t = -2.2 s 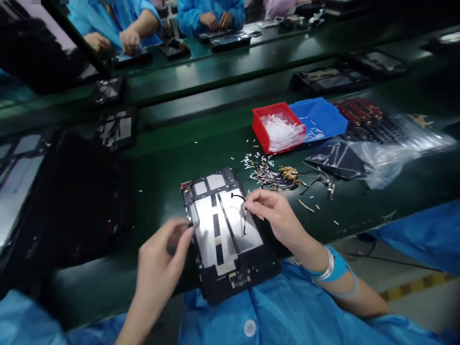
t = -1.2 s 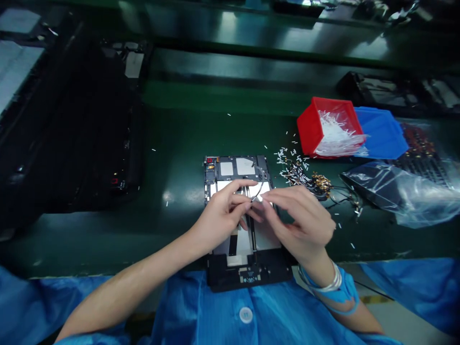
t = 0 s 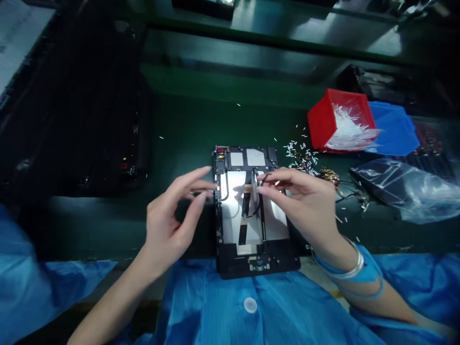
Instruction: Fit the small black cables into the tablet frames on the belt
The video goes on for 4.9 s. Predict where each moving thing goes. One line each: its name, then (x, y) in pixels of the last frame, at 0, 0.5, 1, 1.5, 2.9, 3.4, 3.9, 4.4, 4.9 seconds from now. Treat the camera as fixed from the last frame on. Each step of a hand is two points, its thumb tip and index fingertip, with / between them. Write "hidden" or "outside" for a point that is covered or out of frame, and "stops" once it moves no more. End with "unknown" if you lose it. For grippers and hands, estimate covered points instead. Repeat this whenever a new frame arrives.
black tablet frame with silver panel: (252, 211) (249, 209) (250, 207) (250, 206) (254, 207) (256, 175) (255, 115) (252, 44) (252, 44)
small black cable: (257, 196) (229, 184) (233, 179) (232, 175) hidden hidden hidden hidden hidden
small black cable: hidden hidden hidden hidden hidden hidden (366, 194) (369, 183) (314, 179)
left hand: (213, 198)/(219, 170) (199, 221)/(217, 205) (202, 219)/(218, 206) (219, 225)/(225, 203) (216, 212)/(222, 185) (220, 211)/(204, 176) unknown
right hand: (258, 184)/(258, 183) (226, 183)/(227, 179) (231, 179)/(232, 181) (230, 178)/(231, 180) (287, 189)/(290, 188) (321, 198)/(307, 188) (384, 196)/(377, 195) (389, 183)/(376, 187) (326, 180)/(317, 182)

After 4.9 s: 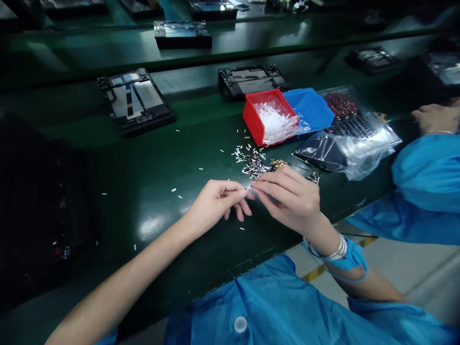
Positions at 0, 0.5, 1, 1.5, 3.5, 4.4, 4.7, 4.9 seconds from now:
black tablet frame with silver panel: (252, 80) (252, 80) (252, 80) (252, 80) (205, 94) (210, 219) (209, 216) (208, 215)
small black cable: (249, 189) (246, 185) (239, 184) (234, 180) (287, 151) (186, 207) (185, 205) (183, 205)
left hand: (251, 192)/(253, 204) (241, 191)/(259, 190) (242, 186)/(247, 194) (235, 183)/(244, 182) (174, 103)/(179, 102) (168, 260)/(175, 240) (176, 250)/(180, 227) (173, 248)/(180, 226)
right hand: (257, 187)/(252, 191) (252, 183)/(245, 187) (246, 181)/(241, 186) (278, 130)/(270, 131) (289, 141)/(283, 147) (190, 216)/(185, 209) (192, 213)/(183, 208) (186, 209)/(184, 210)

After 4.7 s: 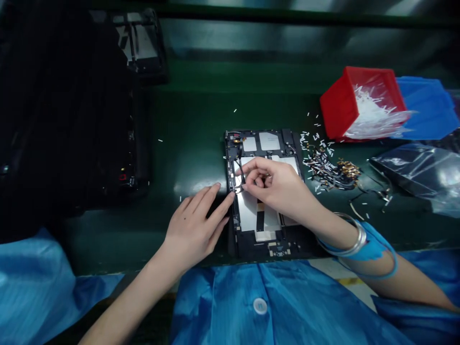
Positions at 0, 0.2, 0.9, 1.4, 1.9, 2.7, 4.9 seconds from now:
black tablet frame with silver panel: (268, 195) (266, 192) (267, 187) (266, 185) (267, 186) (265, 185) (230, 33)
small black cable: (241, 174) (241, 174) (250, 168) (250, 164) (247, 164) (243, 162) hidden
left hand: (223, 215)/(233, 195) (220, 212)/(232, 194) (212, 209)/(233, 195) (217, 204)/(233, 197) (240, 219)/(243, 190) (242, 218)/(244, 192) (204, 48)/(198, 47)
right hand: (247, 185)/(240, 177) (244, 179)/(242, 180) (250, 175)/(250, 174) (249, 173)/(251, 175) (249, 171)/(251, 174) (245, 166)/(248, 169) (413, 199)/(406, 195)

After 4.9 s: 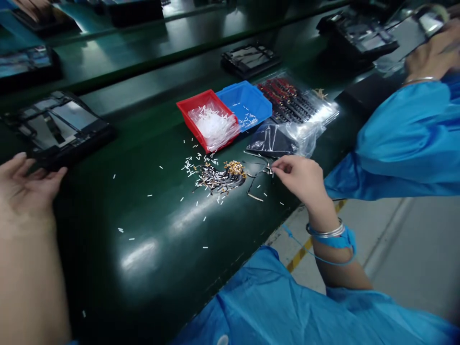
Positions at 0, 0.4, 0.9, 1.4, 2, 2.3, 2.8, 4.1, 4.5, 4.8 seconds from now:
black tablet frame with silver panel: (59, 127) (20, 142) stops
black tablet frame with silver panel: hidden hidden hidden hidden hidden hidden hidden hidden (167, 276) (155, 280)
small black cable: (260, 174) (250, 174) (254, 173) (195, 214) (174, 201) (172, 204) (176, 201) (195, 180) (170, 212) (130, 263)
left hand: (37, 152)/(30, 153) (94, 177)/(77, 161) (185, 211)/(192, 196) (198, 215)/(206, 221) (177, 202)/(174, 191) (176, 205)/(176, 185) (176, 206)/(170, 173) unknown
right hand: (276, 169)/(272, 169) (256, 174)/(255, 179) (262, 167)/(263, 169) (198, 211)/(196, 215) (204, 143)/(194, 143) (173, 208)/(171, 212) (196, 161)/(181, 153) (192, 186)/(189, 178) (165, 231)/(169, 214) (129, 278)/(126, 267)

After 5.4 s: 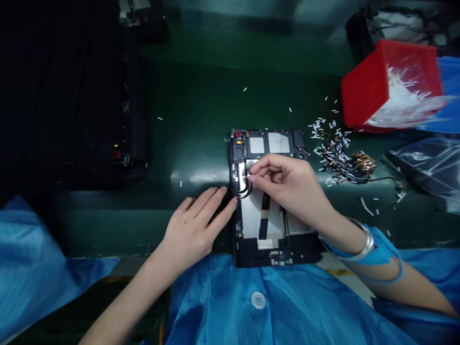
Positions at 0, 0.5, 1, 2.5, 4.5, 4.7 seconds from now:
black tablet frame with silver panel: (273, 197) (273, 196) (272, 194) (270, 198) (169, 13) (169, 13)
black tablet frame with silver panel: (399, 27) (399, 27) (399, 27) (399, 27) outside outside
left hand: (210, 214)/(235, 199) (219, 212)/(236, 198) (241, 219)/(247, 194) (242, 199)/(252, 173) (322, 45)/(343, 25) outside
right hand: (250, 177)/(250, 178) (250, 172)/(252, 175) (254, 172)/(253, 175) (305, 172)/(312, 180) outside (455, 170)/(450, 147)

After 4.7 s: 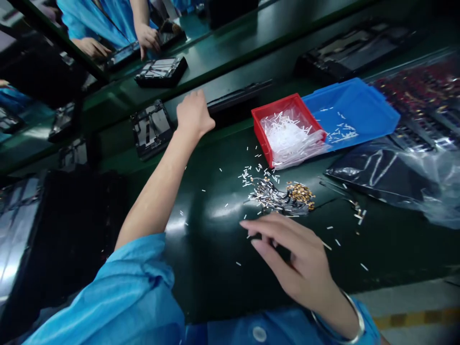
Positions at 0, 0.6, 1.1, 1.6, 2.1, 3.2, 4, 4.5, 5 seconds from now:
black tablet frame with silver panel: (230, 99) (191, 173) (214, 286) (214, 283) (200, 305) (196, 303) stops
small black cable: hidden hidden (343, 221) (336, 195) (221, 256) (185, 240) (183, 238) (185, 237) (191, 228)
left hand: (205, 115)/(202, 103) (200, 210)/(202, 195) (190, 216)/(195, 204) (206, 209)/(209, 201) (215, 241)/(218, 224) (197, 228)/(199, 230) (198, 229)/(209, 228) (204, 225)/(205, 230) (202, 223)/(208, 224)
right hand: (258, 242)/(241, 230) (206, 178)/(203, 169) (264, 243)/(259, 238) (363, 208)/(355, 210) (240, 262)/(239, 268) (204, 228)/(205, 231) (199, 228)/(197, 231) (202, 225)/(198, 229) (212, 212)/(208, 216)

